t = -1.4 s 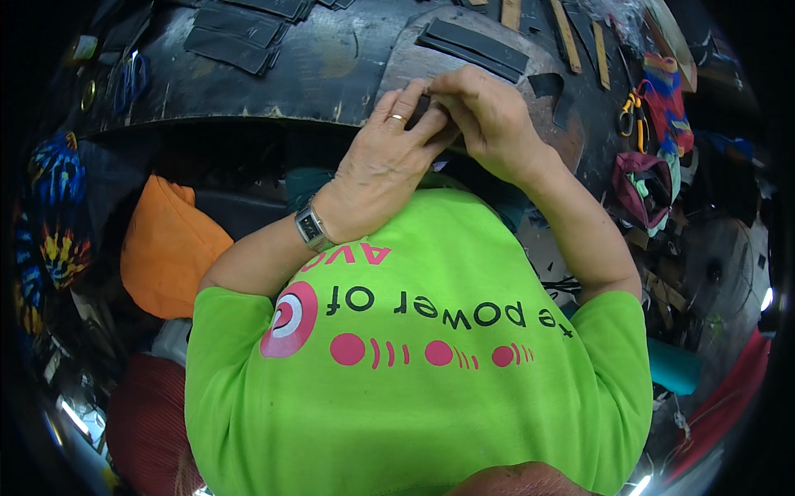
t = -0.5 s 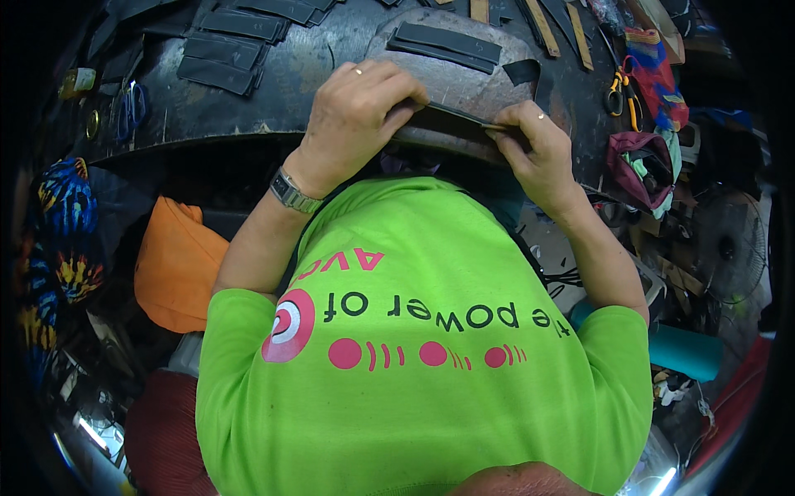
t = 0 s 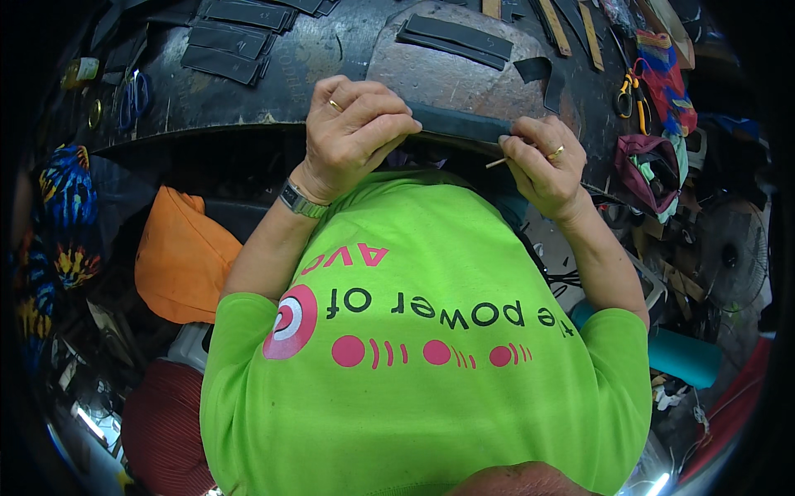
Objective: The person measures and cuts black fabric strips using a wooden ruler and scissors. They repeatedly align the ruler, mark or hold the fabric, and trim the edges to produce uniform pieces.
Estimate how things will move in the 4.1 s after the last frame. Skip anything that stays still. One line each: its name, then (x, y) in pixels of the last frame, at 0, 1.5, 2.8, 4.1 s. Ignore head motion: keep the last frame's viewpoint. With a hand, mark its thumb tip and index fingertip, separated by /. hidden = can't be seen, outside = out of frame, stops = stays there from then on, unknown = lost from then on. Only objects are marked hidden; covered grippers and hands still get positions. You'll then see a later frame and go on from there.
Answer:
wooden ruler template: hidden (621, 43) (548, 96) (448, 95)
thin marking awl: (497, 162) (663, 74) (596, 116) (502, 95)
black fabric strip: (458, 35) (458, 35) (490, 38) (418, 102)
black fabric strip: (460, 125) (598, 66) (541, 89) (541, 89)
left hand: (409, 127)/(409, 124) (525, 74)/(541, 70) (438, 52)/(445, 32) (383, 117)/(386, 97)
right hand: (508, 144)/(509, 139) (648, 85)/(647, 70) (583, 120)/(587, 118) (491, 117)/(486, 97)

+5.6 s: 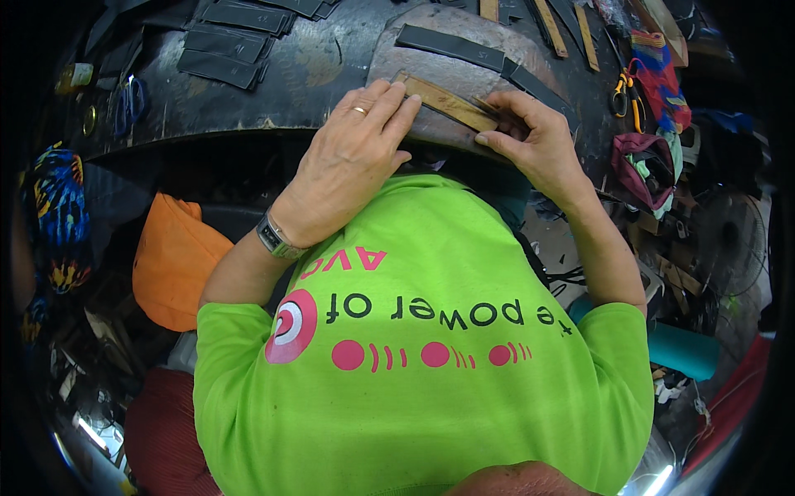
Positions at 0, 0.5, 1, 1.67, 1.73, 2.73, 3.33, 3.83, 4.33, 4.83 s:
thin marking awl: (492, 108) (492, 114) (479, 93) (458, 61) (457, 61) hidden hidden hidden (467, 87) (446, 77)
left hand: (397, 153)/(418, 99) (405, 161)/(426, 99) (408, 164)/(447, 107) (412, 157)/(438, 107) (412, 155)/(436, 108) (405, 152)/(431, 111) (418, 140)/(435, 96) (415, 87)/(419, 76) stops
right hand: (484, 135)/(489, 103) (484, 134)/(489, 107) (538, 73)/(527, 70) (447, 72)/(441, 57) (440, 71)/(436, 58) (420, 79)/(414, 65) (488, 120)/(493, 96) (485, 117)/(488, 101) (483, 92)/(467, 77) (451, 83)/(435, 73)

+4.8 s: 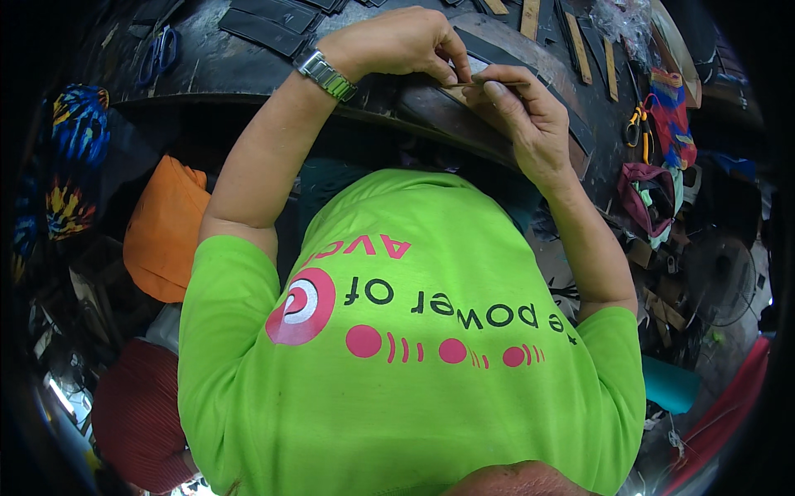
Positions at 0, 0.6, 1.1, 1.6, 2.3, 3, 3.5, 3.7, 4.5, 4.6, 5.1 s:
wooden ruler template: (473, 99) (479, 111) (475, 103) (556, 109) (617, 96) (485, 104) (476, 99) (474, 99) (479, 100) stops
thin marking awl: (487, 82) (513, 122) hidden hidden (648, 117) hidden hidden hidden hidden hidden hidden
black fabric strip: (489, 51) (489, 51) (489, 51) (489, 51) (491, 69) (472, 101) (467, 104) (466, 104) (483, 91) stops
black fabric strip: hidden hidden hidden (549, 114) (562, 98) stops
left hand: (453, 82)/(461, 72) (451, 83)/(462, 74) (446, 80)/(472, 57) (438, 82)/(452, 58) (476, 71)/(483, 60) (424, 94)/(428, 79) (426, 111)/(439, 90) (428, 113)/(442, 92) (438, 140)/(459, 100) (441, 147)/(464, 100) (441, 158)/(477, 105)
right hand: (491, 88)/(477, 76) (539, 121)/(529, 113) (500, 126)/(513, 104) (572, 133)/(577, 125) (629, 120)/(629, 98) (514, 113)/(504, 90) (505, 111)/(494, 91) (505, 110)/(493, 89) (510, 119)/(504, 97) (517, 123)/(512, 103) (517, 123)/(516, 110)

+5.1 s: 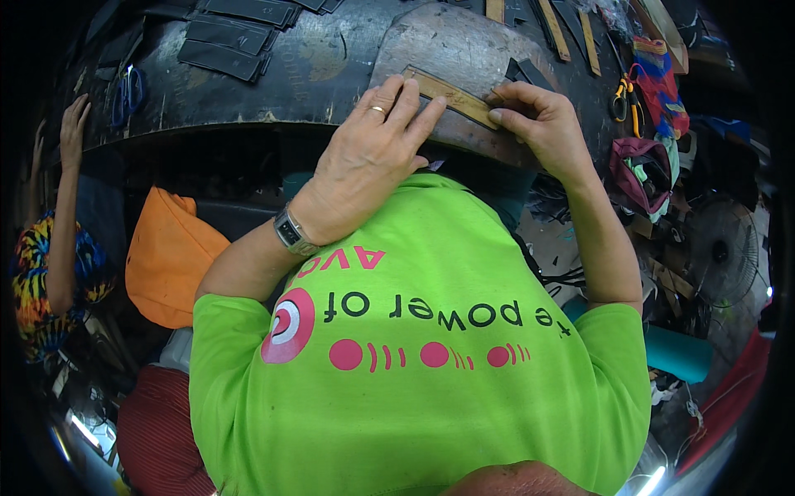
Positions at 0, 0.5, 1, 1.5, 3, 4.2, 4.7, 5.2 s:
wooden ruler template: (451, 98) (450, 98) (454, 100) (453, 96) (448, 98) (571, 97) (571, 91) (527, 92)
thin marking awl: hidden hidden (533, 65) (459, 62) hidden hidden hidden hidden
black fabric strip: (453, 88) (453, 88) (455, 89) hidden (447, 86) (553, 113) (550, 111) outside
left hand: (417, 159)/(446, 101) (421, 165)/(467, 108) (417, 160)/(462, 108) (421, 157)/(458, 108) (423, 141)/(435, 84) (524, 107)/(541, 78) (515, 109)/(522, 85) (508, 9)/(516, 2)
right hand: (493, 112)/(491, 98) (495, 117)/(492, 101) (548, 57)/(524, 45) (463, 66)/(457, 54) (462, 113)/(473, 90) (582, 108)/(580, 110) (576, 96)/(573, 99) (541, 42)/(526, 35)

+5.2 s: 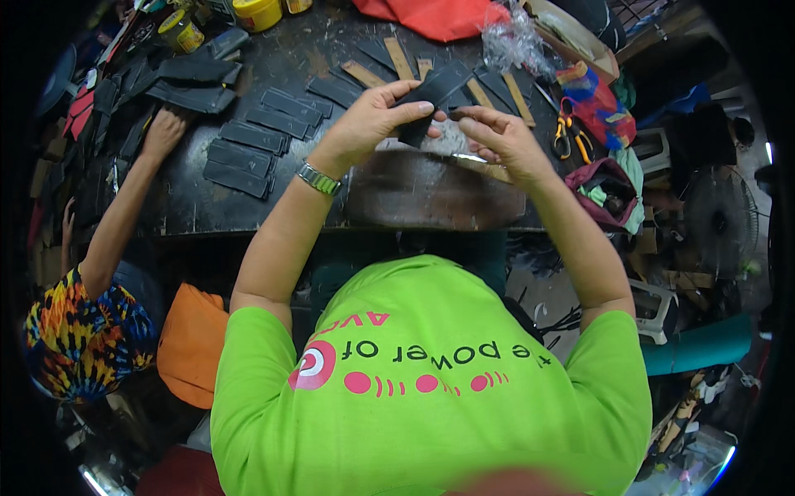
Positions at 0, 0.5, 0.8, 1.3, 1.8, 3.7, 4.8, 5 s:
orange and black scissors: (565, 125) (565, 125) (565, 125) (565, 125) (565, 125) (563, 124) (556, 124) (482, 126)
black fabric strip: (434, 92) (420, 56) (417, 65) (427, 76) (421, 77) (406, 148) (391, 133) (384, 123)
left hand: (428, 107)/(437, 97) (405, 46)/(427, 63) (409, 58)/(426, 64) (420, 67)/(436, 72) (409, 63)/(430, 71) (402, 171)/(395, 152) (402, 159)/(396, 115) (397, 151)/(386, 101)
right hand: (462, 123)/(455, 119) (421, 51)/(419, 53) (422, 58)/(430, 44) (445, 56)/(451, 53) (461, 47)/(445, 58) (569, 144)/(578, 142) (549, 139)/(568, 151) (481, 148)/(483, 152)

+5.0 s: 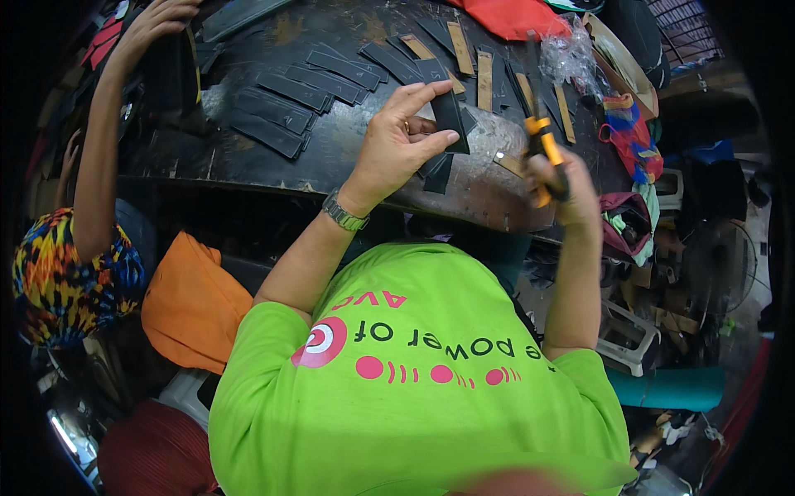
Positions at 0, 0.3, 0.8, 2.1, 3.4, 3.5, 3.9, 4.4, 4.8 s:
orange and black scissors: (538, 134) (472, 185) (487, 212) (489, 225) stops
black fabric strip: (445, 107) (431, 98) (454, 112) (466, 122) stops
left hand: (451, 137)/(451, 85) (442, 128)/(437, 74) (463, 151)/(462, 92) (473, 169)/(477, 99) (476, 171)/(478, 99) (475, 171)/(477, 100) (475, 169)/(478, 98) (476, 167)/(477, 101) (473, 151)/(476, 92)
right hand: (530, 155)/(529, 158) (471, 219)/(461, 214) (480, 249)/(477, 242) (474, 262)/(480, 250) (475, 261)/(483, 257) stops

